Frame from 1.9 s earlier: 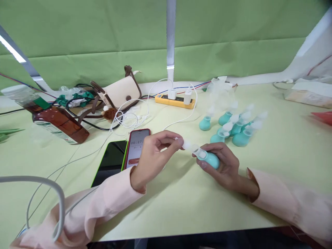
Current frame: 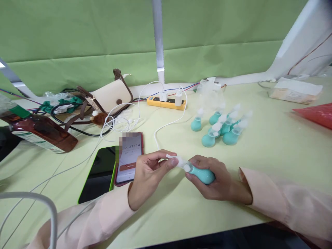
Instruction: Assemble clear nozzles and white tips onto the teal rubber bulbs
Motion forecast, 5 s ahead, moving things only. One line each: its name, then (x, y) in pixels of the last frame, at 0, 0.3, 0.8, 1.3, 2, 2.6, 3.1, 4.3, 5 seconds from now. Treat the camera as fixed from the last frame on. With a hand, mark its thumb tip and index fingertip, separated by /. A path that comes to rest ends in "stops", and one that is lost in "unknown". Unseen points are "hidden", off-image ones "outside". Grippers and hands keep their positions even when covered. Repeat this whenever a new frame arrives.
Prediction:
teal rubber bulb: (204, 176) (206, 179) (208, 191) (203, 177) (206, 187) (187, 178) hidden hidden (188, 142)
clear plastic nozzle: (187, 167) (189, 172) (191, 183) (187, 171) (189, 183) (182, 174) (184, 183) (180, 176) (198, 130)
white silicone tip: (177, 160) (177, 165) (178, 178) (176, 164) (177, 177) (176, 170) (182, 178) (178, 174) (201, 123)
small white valve plug: (187, 168) (191, 173) (189, 171) (188, 170) (192, 184) hidden hidden hidden hidden
left hand: (177, 160)/(179, 159) (180, 166)/(183, 169) (178, 174)/(193, 180) (178, 163)/(180, 162) (180, 176)/(193, 189) (182, 169)/(184, 167) (186, 177)/(195, 177) (180, 176)/(189, 172) (181, 178)/(196, 173)
right hand: (190, 174)/(194, 169) (192, 184)/(198, 177) (197, 193)/(200, 182) (191, 179)/(196, 172) (195, 192)/(199, 185) (181, 181)/(180, 171) (180, 189)/(181, 183) (185, 183)/(182, 166) (198, 137)/(204, 118)

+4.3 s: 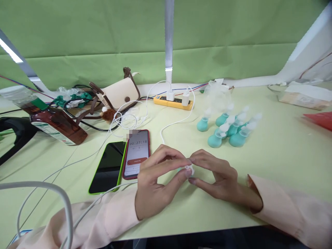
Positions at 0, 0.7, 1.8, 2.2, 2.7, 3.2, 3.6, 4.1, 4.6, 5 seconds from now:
teal rubber bulb: hidden (196, 140) (201, 131) stops
teal rubber bulb: (215, 140) (215, 140) (214, 141) (191, 188) (181, 197) (179, 193) stops
clear plastic nozzle: (190, 171) (207, 129) (205, 123) stops
clear plastic nozzle: (222, 133) hidden (219, 131) (197, 169) (184, 176) (183, 173) (182, 172) (180, 170) stops
white silicone tip: (189, 168) (211, 122) (208, 118) stops
white silicone tip: (225, 127) hidden (222, 127) (201, 157) (185, 163) (184, 162) (183, 161) (180, 158) stops
left hand: (189, 171)/(200, 167) (189, 174)/(205, 169) (196, 201)/(209, 198) (197, 186)/(189, 158) (183, 169)/(186, 176) (181, 166)/(184, 175) (181, 164)/(182, 175) (179, 163)/(180, 173) (179, 164)/(181, 176) (181, 165)/(182, 177)
right hand: (192, 180)/(192, 162) (205, 136)/(214, 117) (213, 126)/(220, 128) (189, 160)/(196, 160) (189, 179)/(190, 182) (186, 180)/(187, 178) (188, 173)/(188, 176) (191, 174)/(185, 171) (195, 176)/(185, 173) (198, 175)/(186, 174)

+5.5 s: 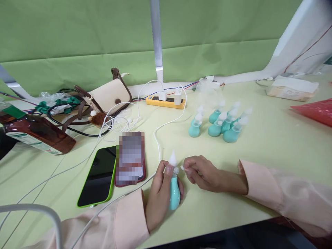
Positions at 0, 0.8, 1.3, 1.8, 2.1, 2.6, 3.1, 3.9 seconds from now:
teal rubber bulb: (174, 195) (174, 193) (176, 193) (172, 189) (175, 185) (182, 193) (183, 199) (167, 160)
clear plastic nozzle: (174, 171) (175, 169) (184, 176) (178, 173) (185, 174) (192, 183) (215, 148) (188, 145)
white silicone tip: (173, 159) (175, 157) (188, 167) (187, 159) (187, 155) stops
left hand: (172, 164)/(175, 176) (178, 167)/(179, 173) (189, 177)/(192, 179) (185, 179)/(182, 175) (190, 182)/(186, 181) (198, 193)/(193, 193) (199, 203)/(197, 203) (172, 161)/(174, 152)
right hand: (188, 170)/(184, 171) (185, 149)/(185, 153) (181, 157)/(195, 171) (182, 151)/(198, 154) (185, 177)/(199, 175) (186, 181)/(204, 191) (207, 132)/(220, 146) (195, 131)/(202, 128)

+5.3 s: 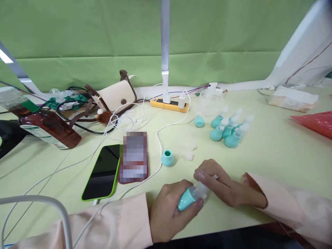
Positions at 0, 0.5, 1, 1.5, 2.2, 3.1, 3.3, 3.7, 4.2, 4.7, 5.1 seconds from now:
teal rubber bulb: (186, 200) (178, 191) (176, 185) (188, 205) (182, 172) (180, 166) stops
teal rubber bulb: (199, 122) (199, 122) (199, 122) (199, 122) hidden (215, 130) (212, 194) (186, 209) (189, 219) (182, 196) (188, 201)
clear plastic nozzle: (199, 190) (190, 183) (187, 172) (203, 156) (177, 131) hidden hidden hidden hidden hidden hidden
clear plastic nozzle: hidden hidden hidden hidden hidden hidden (197, 161) (198, 198) (205, 212) (189, 179) (203, 188)
white silicone tip: hidden hidden hidden hidden hidden hidden (190, 145) (211, 189) (211, 169) (202, 154) (202, 154)
left hand: (202, 202)/(198, 202) (194, 189)/(190, 191) (189, 180)/(187, 185) (198, 203)/(197, 205) (185, 176)/(188, 176) (198, 199)/(204, 197) (192, 192)/(204, 178) (203, 204)/(202, 206) (206, 216)/(204, 209) (194, 190)/(193, 191) (204, 203)/(201, 203)

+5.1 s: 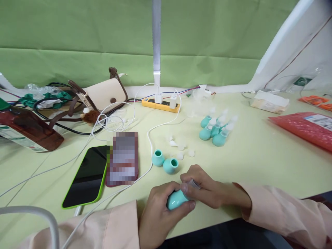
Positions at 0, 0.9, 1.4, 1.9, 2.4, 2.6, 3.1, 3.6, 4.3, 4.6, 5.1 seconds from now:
teal rubber bulb: (177, 200) (158, 148) (159, 139) stops
clear plastic nozzle: hidden hidden hidden (170, 136) (170, 136) (170, 136) (169, 134) (176, 178) (183, 191) (176, 182) (177, 187)
clear plastic nozzle: (191, 187) (221, 143) (207, 141) (195, 189) (182, 193) (183, 194) (185, 201) (164, 207) (167, 211) (161, 194) hidden
small white valve plug: hidden hidden hidden hidden hidden hidden hidden hidden (185, 190) (180, 182) (180, 182)
left hand: (192, 201)/(190, 201) (170, 151)/(167, 136) (162, 140)/(164, 132) (203, 202)/(197, 181) (184, 199)/(184, 191) (183, 200)/(184, 192) (181, 206)/(184, 194) (175, 199)/(171, 206) (184, 189)/(189, 198) (179, 182)/(180, 196) (178, 181)/(182, 198)
right hand: (179, 192)/(197, 193) (217, 139)/(222, 146) (205, 141)/(204, 142) (198, 199)/(194, 185) (192, 187)/(188, 179) (181, 140)/(177, 138) (171, 130)/(172, 133) (178, 175)/(176, 171) (181, 180)/(175, 186) (184, 191)/(180, 182) (186, 185)/(179, 183)

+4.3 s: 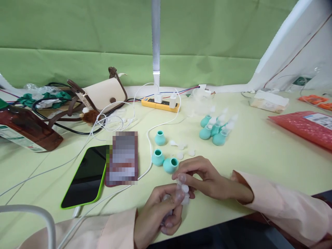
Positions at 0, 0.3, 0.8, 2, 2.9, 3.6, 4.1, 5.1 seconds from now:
clear plastic nozzle: (183, 190) (176, 181) (177, 187) (178, 192) (176, 187) (178, 182) (179, 178) (177, 192)
clear plastic nozzle: (182, 145) (182, 145) (182, 145) (182, 145) (182, 145) hidden hidden (192, 142)
clear plastic nozzle: (167, 211) (161, 194) hidden hidden (162, 198) (162, 199) (165, 201) (172, 205)
small white valve plug: (185, 189) (180, 181) (180, 181) (183, 184) (182, 179) (182, 148) (177, 146) hidden
left hand: (184, 188)/(189, 197) (179, 181)/(180, 196) (179, 180)/(182, 197) (181, 183)/(180, 203) (177, 178)/(177, 198) (179, 179)/(183, 194) (183, 180)/(180, 184) (176, 201)/(180, 189)
right hand: (181, 180)/(175, 185) (184, 191)/(180, 181) (186, 185)/(179, 183) (189, 186)/(191, 191) (188, 179)/(187, 182) (184, 150)/(185, 153) (181, 148)/(178, 150) (190, 143)/(194, 143)

